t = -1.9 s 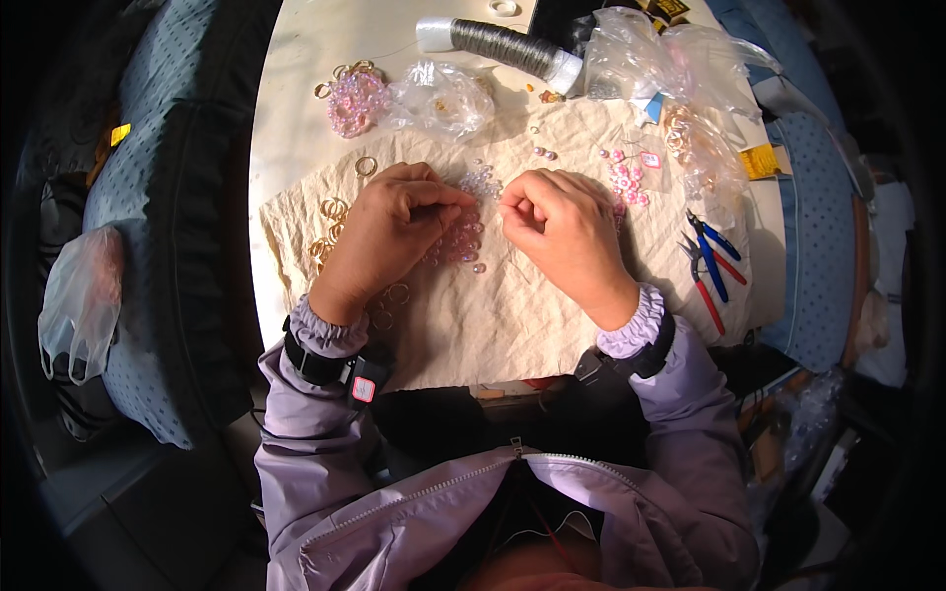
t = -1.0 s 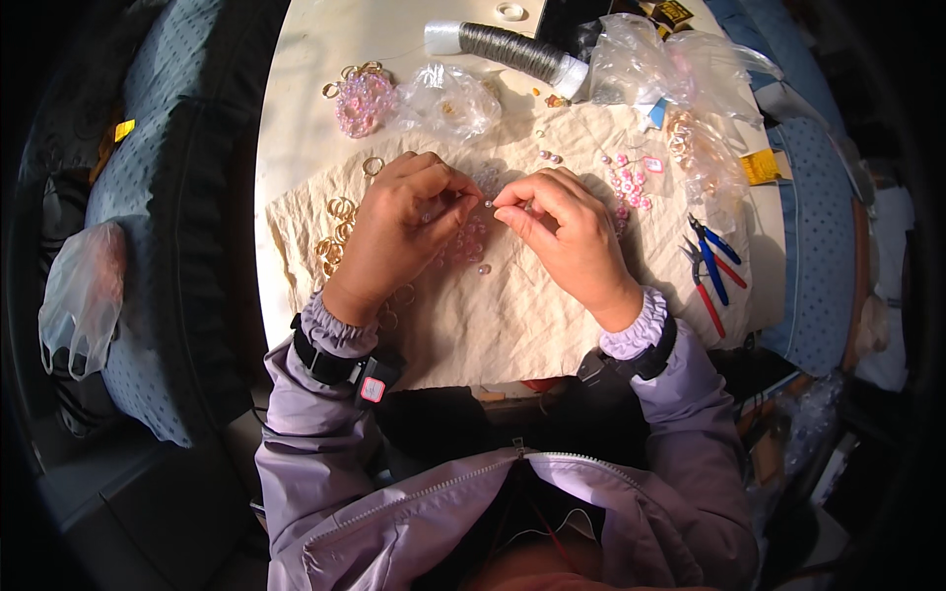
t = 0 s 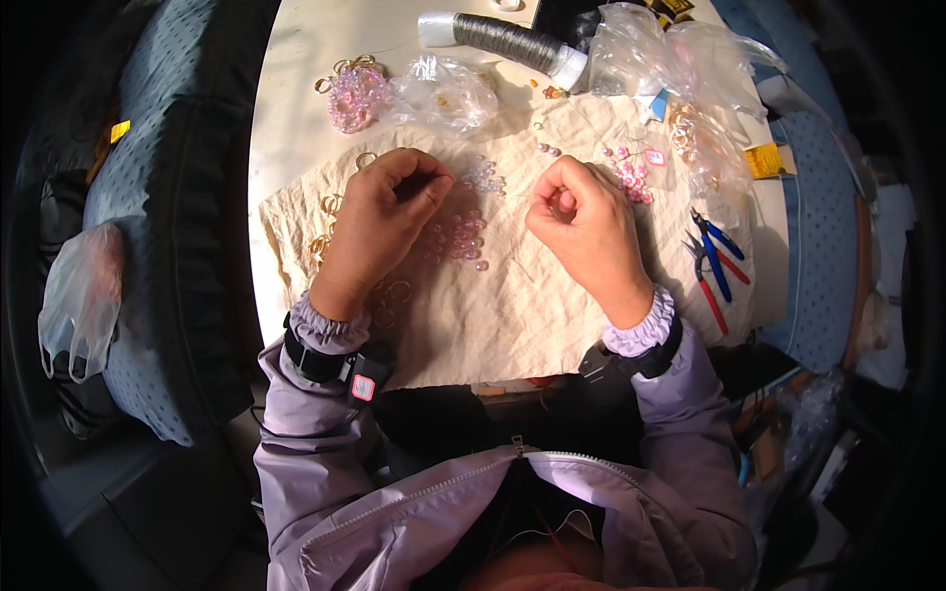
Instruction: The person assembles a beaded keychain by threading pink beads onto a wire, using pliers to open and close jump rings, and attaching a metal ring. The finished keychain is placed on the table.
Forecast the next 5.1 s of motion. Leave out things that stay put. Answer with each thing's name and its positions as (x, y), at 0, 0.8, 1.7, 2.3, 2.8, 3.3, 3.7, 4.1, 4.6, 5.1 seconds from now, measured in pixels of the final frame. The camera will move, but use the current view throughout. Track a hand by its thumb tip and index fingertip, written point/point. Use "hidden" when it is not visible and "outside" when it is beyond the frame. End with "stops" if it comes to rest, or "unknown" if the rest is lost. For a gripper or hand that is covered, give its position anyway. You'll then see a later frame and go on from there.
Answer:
pink beaded wire strand: (624, 210) (626, 210) (629, 210) (626, 227) (631, 235) (635, 243) (639, 250) (641, 256) (615, 208) (587, 247)
left hand: (444, 184)/(440, 181) (455, 196)/(453, 188) (472, 202)/(476, 189) (473, 201)/(470, 187) (529, 234)/(525, 223) (606, 211)/(614, 199) (602, 144)/(610, 131) (570, 143)/(577, 139) (595, 152)/(603, 150) (584, 117)/(583, 103)
right hand: (541, 202)/(555, 198) (534, 196)/(543, 194) (533, 200)/(543, 196) (501, 210)/(513, 198) (570, 243)/(581, 237) (627, 235)/(621, 233) (664, 216)/(655, 219) (670, 214)/(662, 214) (644, 182)/(640, 179) (605, 175)/(586, 178)

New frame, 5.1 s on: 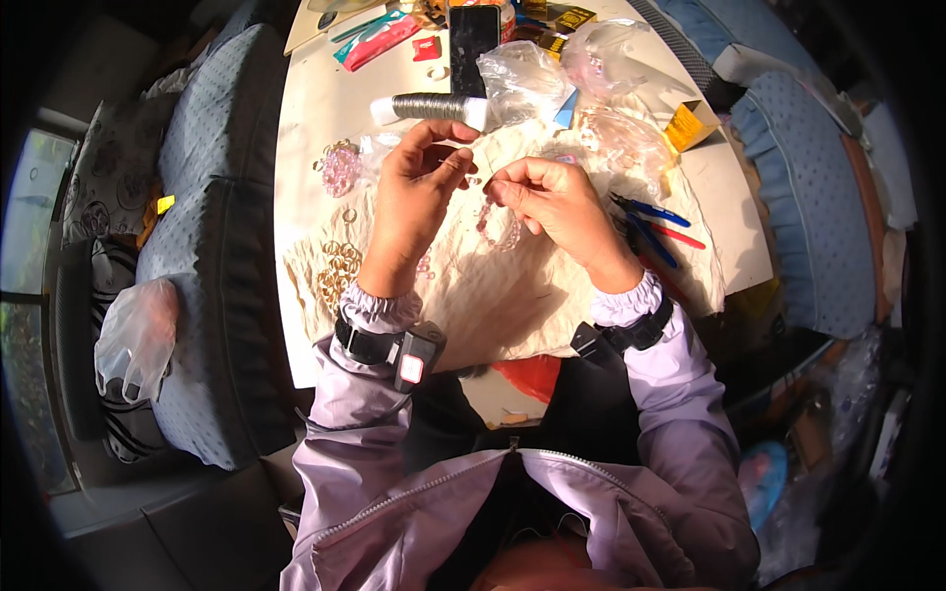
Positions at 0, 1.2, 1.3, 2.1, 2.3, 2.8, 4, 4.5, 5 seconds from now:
pink beaded wire strand: (501, 244) (487, 229) (487, 227) (486, 238) (481, 229) (480, 216) (477, 224) (472, 228) (479, 232)
left hand: (468, 148)/(468, 138) (466, 187)/(480, 184) (469, 190)/(479, 183) (467, 185)/(480, 189) (445, 173)/(456, 169) (433, 177)/(443, 175) (422, 176)/(442, 170) (422, 178)/(433, 168) (437, 185)/(446, 170)
right hand: (496, 185)/(489, 193) (482, 159)/(477, 167) (480, 161)/(478, 169) (477, 169)/(478, 173) (482, 168)/(483, 173) (514, 134)/(512, 140) (501, 142)/(496, 149) (464, 183)/(467, 180) (459, 197)/(462, 201)

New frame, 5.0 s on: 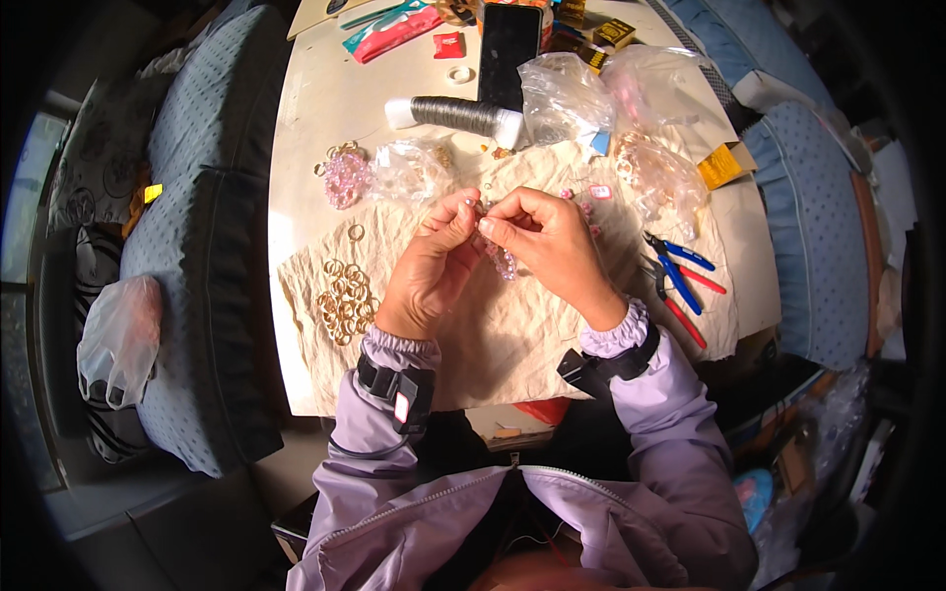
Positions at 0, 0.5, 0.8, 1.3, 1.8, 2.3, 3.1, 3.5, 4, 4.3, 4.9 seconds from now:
left hand: (460, 208)/(471, 191) (462, 209)/(474, 190) (463, 210)/(478, 190) (459, 207)/(471, 187) (463, 208)/(480, 188) (467, 208)/(478, 194) (476, 205)/(483, 192) (467, 208)/(478, 192) (474, 214)/(485, 205) (480, 214)/(485, 217) (496, 221)/(503, 229)
right hand: (484, 224)/(487, 227) (488, 221)/(492, 229) (489, 225)/(499, 236) (491, 219)/(498, 231) (496, 222)/(504, 232) (498, 224)/(508, 235) (487, 224)/(491, 226) (486, 223)/(494, 203) (489, 216)/(492, 178) (498, 204)/(492, 187) (502, 207)/(496, 211)

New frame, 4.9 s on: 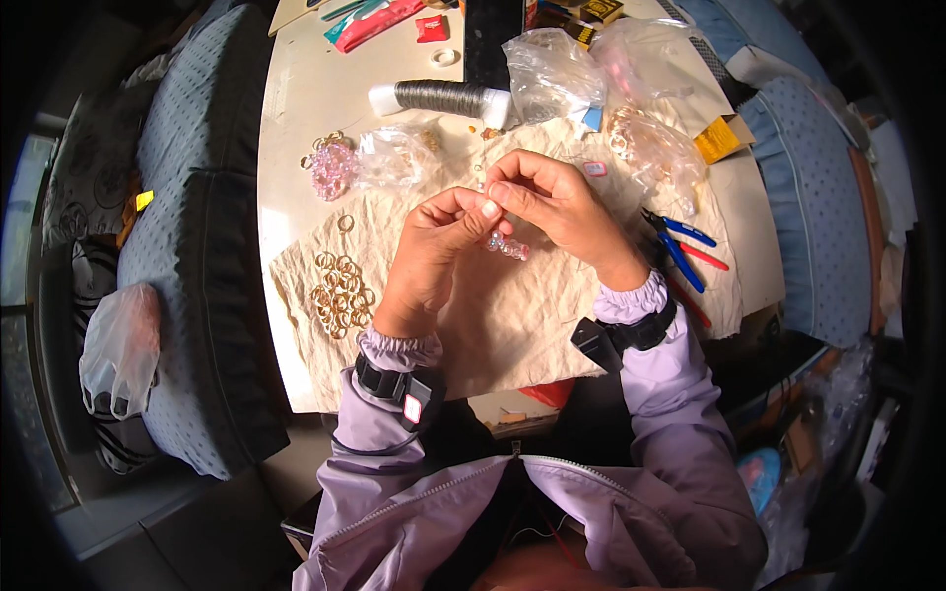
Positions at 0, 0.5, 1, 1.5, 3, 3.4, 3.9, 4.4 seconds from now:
pink beaded wire strand: (508, 247) (505, 256) (501, 258) (494, 265) (490, 285) (489, 285) (486, 290) (502, 272)
left hand: (487, 203)/(495, 211) (492, 206)/(505, 210) (492, 212)/(501, 215) (489, 208)/(504, 209) (472, 226)/(487, 234) (472, 229)/(488, 237) (471, 235)/(487, 237) (479, 211)/(492, 208)
right hand: (493, 188)/(487, 192) (503, 171)/(497, 180) (518, 154)/(507, 165) (501, 168)/(492, 182) (485, 182)/(479, 193) (489, 177)/(474, 185) (478, 197)/(475, 211) (483, 191)/(479, 202)

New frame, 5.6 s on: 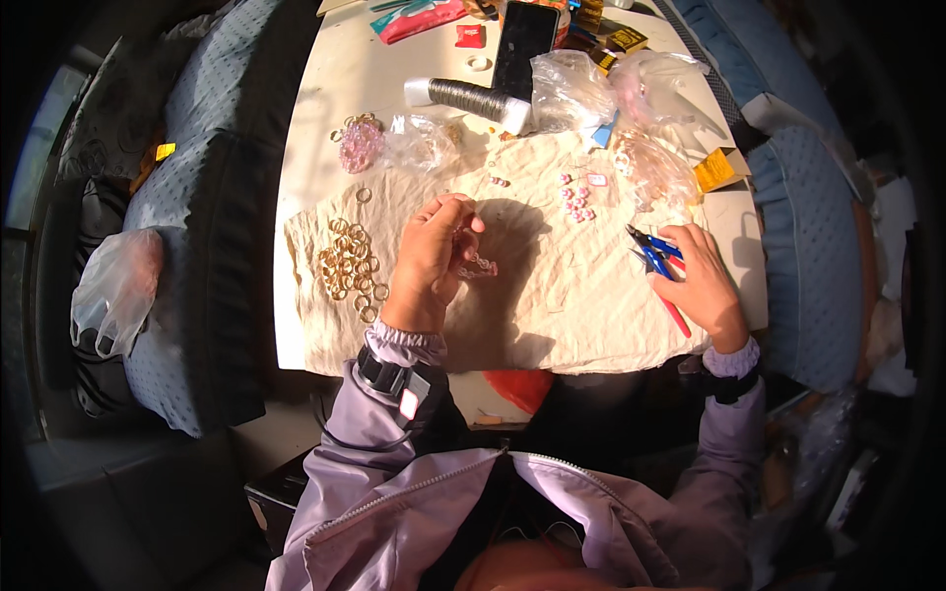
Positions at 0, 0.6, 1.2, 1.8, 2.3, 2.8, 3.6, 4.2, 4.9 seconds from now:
pink beaded wire strand: (476, 267) (474, 261) (483, 285) (476, 305) (467, 304) (466, 303) (465, 303) (463, 302) (478, 290)
blue-handled cutting pliers: (652, 248) (520, 165) (505, 174) (522, 247) (509, 243) (512, 243) (509, 242) (508, 241) (597, 202)
left hand: (462, 197)/(469, 203) (460, 193)/(461, 200) (471, 214)/(472, 222) (466, 233)/(456, 243) (463, 233)/(453, 243) (462, 234)/(459, 239) (462, 235)/(461, 239) (461, 233)/(458, 238) (481, 234)/(488, 238)
right hand: (662, 270)/(669, 232) (498, 179)/(495, 170) (476, 199)/(486, 186) (500, 263)/(519, 265) (490, 261)/(507, 273) (496, 261)/(511, 273) (491, 262)/(513, 276) (492, 262)/(513, 276) (583, 218)/(595, 189)

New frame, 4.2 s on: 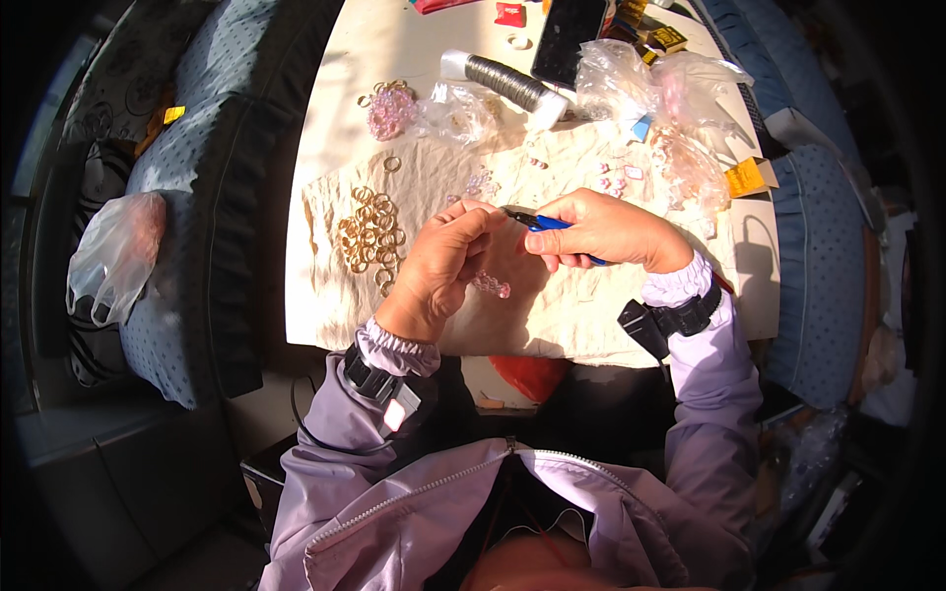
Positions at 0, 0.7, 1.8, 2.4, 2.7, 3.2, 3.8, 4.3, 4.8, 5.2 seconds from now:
pink beaded wire strand: (491, 284) (509, 273) (537, 278) (543, 270) (542, 268) (548, 270) (544, 267) (539, 270) stops
blue-handled cutting pliers: (545, 225) (633, 195) (679, 204) stops
left hand: (494, 212)/(490, 216) (516, 215)/(523, 220) (542, 231)/(545, 224) (540, 237)/(548, 231) (537, 232)/(547, 231) (537, 242)/(549, 234) (538, 243)/(545, 243) (542, 230)/(547, 231) stops
right hand: (527, 245)/(545, 261) (618, 210)/(631, 182) (557, 228)/(556, 224) (553, 204)/(553, 203) stops

